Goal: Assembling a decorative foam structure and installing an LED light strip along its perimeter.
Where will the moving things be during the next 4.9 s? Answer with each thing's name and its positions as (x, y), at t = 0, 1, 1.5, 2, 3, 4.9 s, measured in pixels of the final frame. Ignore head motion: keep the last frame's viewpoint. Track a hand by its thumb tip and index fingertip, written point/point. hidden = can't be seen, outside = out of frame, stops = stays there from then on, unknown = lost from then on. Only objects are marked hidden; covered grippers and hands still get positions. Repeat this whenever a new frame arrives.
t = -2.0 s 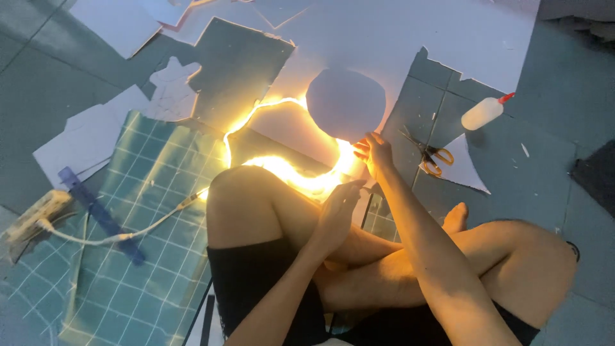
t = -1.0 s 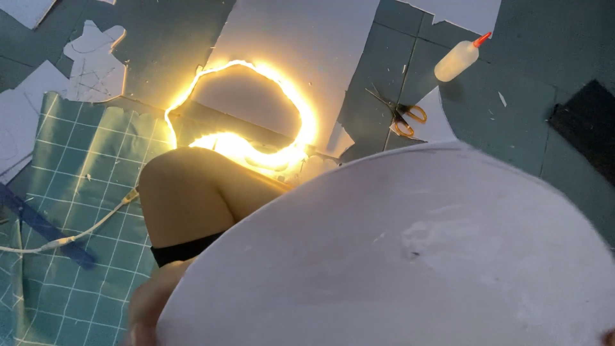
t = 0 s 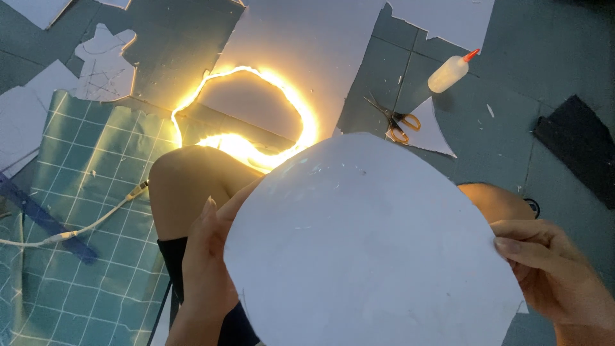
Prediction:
round white foam disc: (370, 248) (342, 103) (389, 66) (361, 82) (321, 104) (331, 106)
left hand: (209, 206)/(267, 184) (266, 182)/(287, 167) (270, 183)/(298, 174) (275, 185)/(306, 188) (274, 187)/(305, 186) (292, 123)/(290, 130)
right hand: (506, 243)/(484, 245) (351, 148)/(346, 133) (428, 67)/(429, 93) outside (351, 133)/(352, 137) (426, 267)/(407, 224)

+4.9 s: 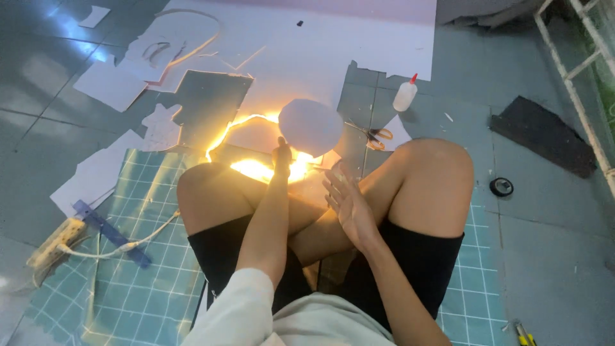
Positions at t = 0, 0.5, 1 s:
left hand: (281, 139)/(281, 147) (289, 167)/(283, 155) (271, 151)/(269, 149)
right hand: (349, 180)/(342, 163) (323, 202)/(318, 189) (311, 191)/(306, 182)

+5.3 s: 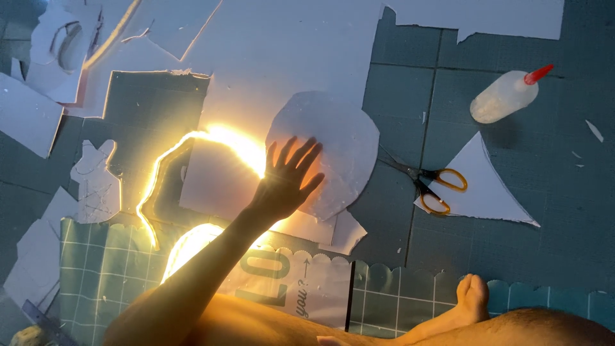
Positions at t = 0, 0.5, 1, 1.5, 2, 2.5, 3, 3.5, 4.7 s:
left hand: (324, 175)/(322, 148) (304, 153)/(318, 129) (295, 229)/(287, 194) (294, 254)/(292, 239) (292, 266)/(287, 236) (288, 278)/(300, 234) (383, 252)/(378, 224) (121, 331)/(127, 313) (162, 334)/(159, 322)

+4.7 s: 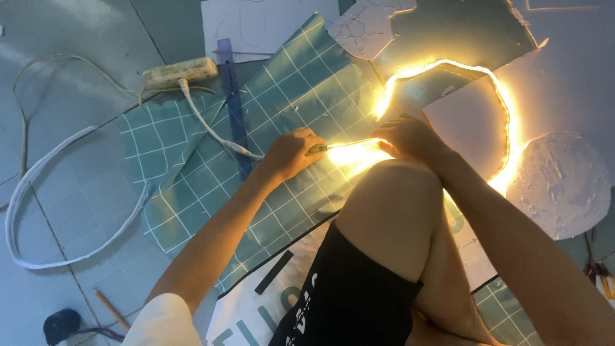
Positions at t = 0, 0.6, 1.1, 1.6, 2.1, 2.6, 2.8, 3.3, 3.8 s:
flexible LED light strip: (512, 135) (507, 135) (515, 155) (514, 133) (500, 169) (502, 164) (497, 160) (536, 173) (527, 171)
left hand: (321, 156)/(323, 145) (328, 152)/(326, 141) (314, 160)/(314, 148) (349, 160)/(352, 146) (391, 91)/(391, 76) (373, 95)/(367, 91) (423, 99)/(423, 95) (560, 144)/(557, 124) (518, 153)/(500, 114)
right hand: (379, 145)/(375, 138) (341, 140)/(346, 138) (375, 134)/(391, 153) (473, 156)/(470, 149) outside outside outside outside outside

